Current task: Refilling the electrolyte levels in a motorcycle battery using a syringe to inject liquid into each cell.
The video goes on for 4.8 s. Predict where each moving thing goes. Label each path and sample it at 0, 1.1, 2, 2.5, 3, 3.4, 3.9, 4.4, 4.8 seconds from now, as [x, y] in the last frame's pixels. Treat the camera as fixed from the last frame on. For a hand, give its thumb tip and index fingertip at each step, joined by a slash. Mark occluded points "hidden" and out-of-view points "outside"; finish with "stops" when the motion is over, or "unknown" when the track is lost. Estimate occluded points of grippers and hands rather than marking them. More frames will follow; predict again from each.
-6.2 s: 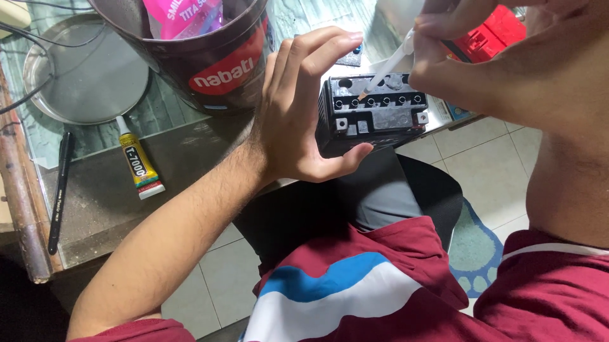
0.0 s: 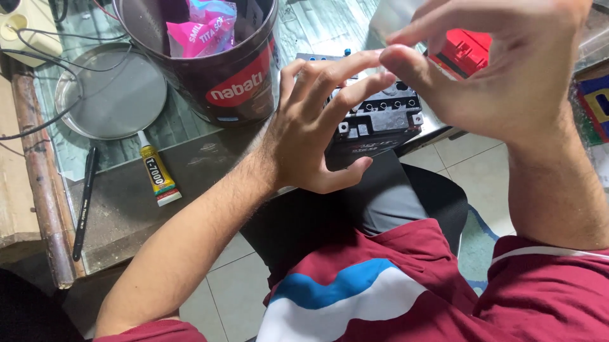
thin translucent plastic syringe: [373, 72] [371, 77] [384, 64] [383, 64] [377, 64] [392, 58] [374, 65] [389, 60] [386, 56]
right hand: [374, 50]/[394, 48] [373, 60]/[396, 68] unknown

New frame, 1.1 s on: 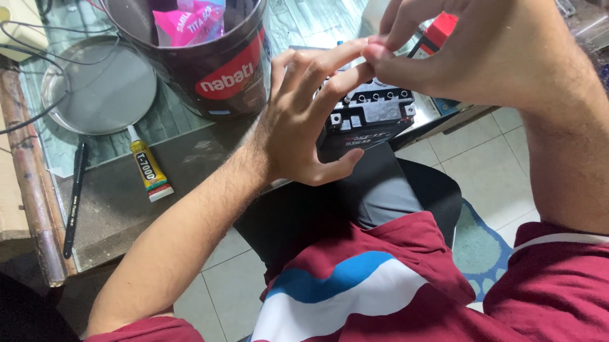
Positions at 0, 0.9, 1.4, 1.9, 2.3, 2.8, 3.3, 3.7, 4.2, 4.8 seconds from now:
thin translucent plastic syringe: [363, 65] [376, 52] [375, 51] [369, 51] [383, 44] [366, 52] [381, 47] [378, 43] [376, 41] [369, 57]

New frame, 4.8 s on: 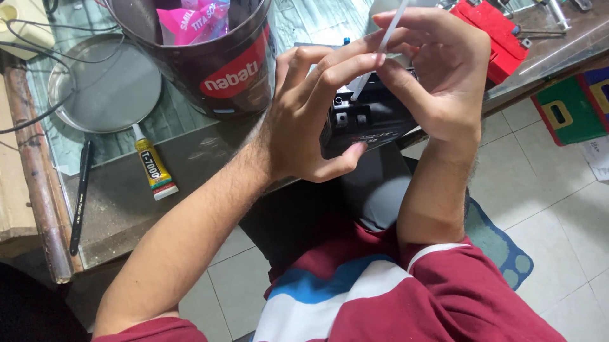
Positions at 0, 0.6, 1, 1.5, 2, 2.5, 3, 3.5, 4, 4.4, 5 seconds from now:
thin translucent plastic syringe: [379, 55] [376, 56] [380, 51] [376, 56] [374, 56] outside outside outside outside outside outside
left hand: [361, 145]/[371, 65] [358, 144]/[369, 60] [362, 144]/[372, 59] [361, 146]/[364, 60] [370, 135]/[344, 35] [370, 135]/[351, 42] [353, 115]/[339, 37] [343, 108]/[349, 54] [345, 103]/[350, 77] [346, 106]/[350, 72] [341, 106]/[352, 68]
right hand: [378, 57]/[383, 20] [384, 46]/[369, 29] [386, 30]/[383, 27] [383, 46]/[377, 35] [379, 48]/[363, 36] unknown

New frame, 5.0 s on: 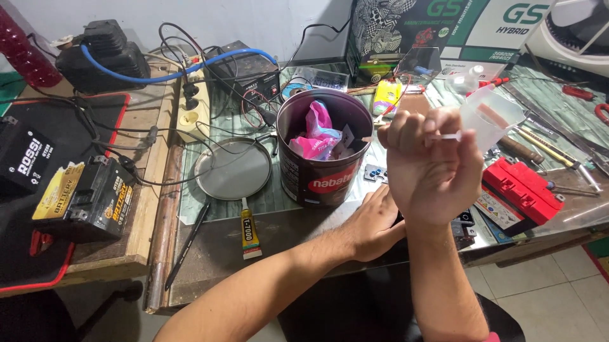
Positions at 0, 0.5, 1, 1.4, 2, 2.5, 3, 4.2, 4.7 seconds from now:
thin translucent plastic syringe: [409, 139] [410, 124] [408, 127] [406, 128] [439, 191] [428, 201] [422, 203] [424, 199] [429, 198]
left hand: [417, 218]/[418, 193] [418, 218]/[418, 192] [418, 219]/[416, 191] [417, 220]/[418, 189] [425, 252]/[421, 180] [429, 252]/[421, 180] [431, 248]/[417, 167] [434, 235]/[422, 189] [436, 236]/[426, 190]
right hand: [459, 135]/[427, 138] [459, 130]/[441, 135] [453, 131]/[437, 128] [446, 148]/[442, 149] [486, 178]/[475, 169] [452, 180]/[436, 172] [448, 180]/[432, 175] [441, 188]/[423, 168] [453, 173]/[449, 171]

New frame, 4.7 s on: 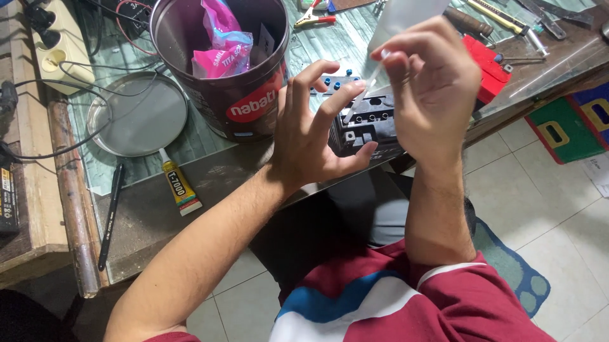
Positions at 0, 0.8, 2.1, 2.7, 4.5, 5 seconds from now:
thin translucent plastic syringe: [361, 96] [360, 94] [357, 100] [362, 91] [366, 81] [366, 79]
right hand: [381, 53]/[378, 53] [378, 58]/[371, 50] [377, 83]/[381, 80] [374, 50]/[386, 39] [399, 14]/[406, 26] unknown

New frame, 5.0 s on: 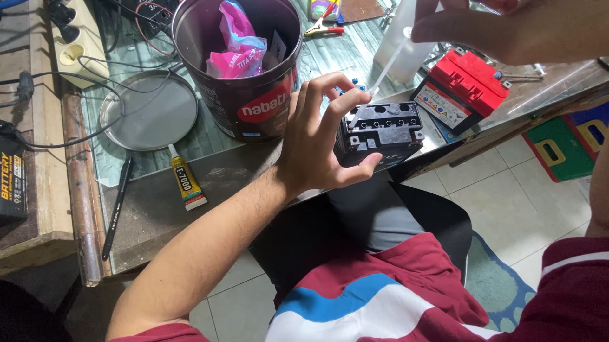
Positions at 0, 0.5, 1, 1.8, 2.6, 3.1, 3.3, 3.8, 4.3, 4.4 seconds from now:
left hand: [379, 154]/[362, 98] [381, 154]/[364, 98] [380, 154]/[364, 99] [381, 153]/[364, 97] [380, 155]/[359, 90] [379, 161]/[362, 106] [377, 165]/[361, 108] [375, 163]/[355, 115] stops

